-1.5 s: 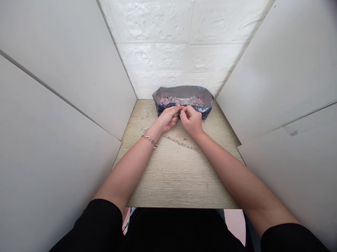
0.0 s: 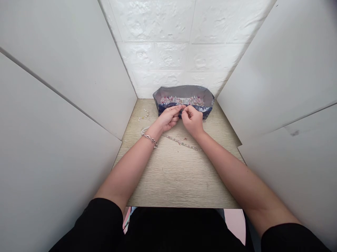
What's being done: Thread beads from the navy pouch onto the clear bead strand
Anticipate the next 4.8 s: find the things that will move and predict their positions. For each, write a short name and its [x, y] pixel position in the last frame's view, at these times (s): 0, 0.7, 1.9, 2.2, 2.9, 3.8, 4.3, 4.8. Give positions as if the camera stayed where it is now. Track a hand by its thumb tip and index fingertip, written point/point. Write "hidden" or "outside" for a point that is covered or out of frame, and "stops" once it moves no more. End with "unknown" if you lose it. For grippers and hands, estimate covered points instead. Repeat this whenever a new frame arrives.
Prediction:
left hand: [182, 107]/[185, 108] [182, 106]/[185, 107] [183, 107]/[186, 108] [183, 107]/[187, 108] [181, 105]/[180, 111] [182, 105]/[181, 112] [182, 106]/[179, 112] [175, 113]/[177, 106]
right hand: [184, 112]/[185, 117] [187, 110]/[185, 114] [187, 110]/[187, 116] [187, 110]/[186, 115] [182, 109]/[182, 106] [185, 110]/[185, 114] stops

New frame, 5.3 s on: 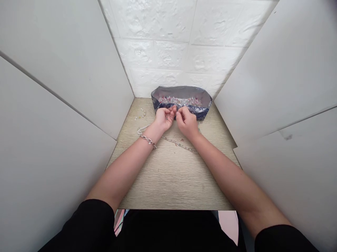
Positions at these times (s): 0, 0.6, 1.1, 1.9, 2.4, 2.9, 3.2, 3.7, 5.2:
left hand: [171, 113]/[173, 105] [174, 112]/[177, 106] [173, 108]/[177, 109] [173, 106]/[173, 113] [177, 110]/[177, 112] [176, 107]/[178, 112] [178, 107]/[180, 111] stops

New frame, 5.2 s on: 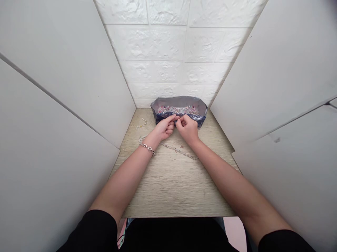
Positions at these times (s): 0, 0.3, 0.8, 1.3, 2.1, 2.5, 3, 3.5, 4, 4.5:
left hand: [175, 115]/[179, 119] [176, 116]/[178, 119] [176, 116]/[177, 119] [177, 115]/[176, 120] [176, 116]/[174, 121] [177, 115]/[177, 121] [176, 116]/[177, 121] [177, 115]/[178, 119] [172, 111]/[175, 115] [167, 109]/[168, 118]
right hand: [179, 121]/[181, 124] [179, 120]/[180, 124] [179, 121]/[180, 124] [179, 120]/[180, 124] [177, 120]/[176, 122] [179, 118]/[177, 120] [176, 120]/[178, 120] [181, 119]/[181, 121] [175, 119]/[174, 120] [179, 116]/[177, 119]

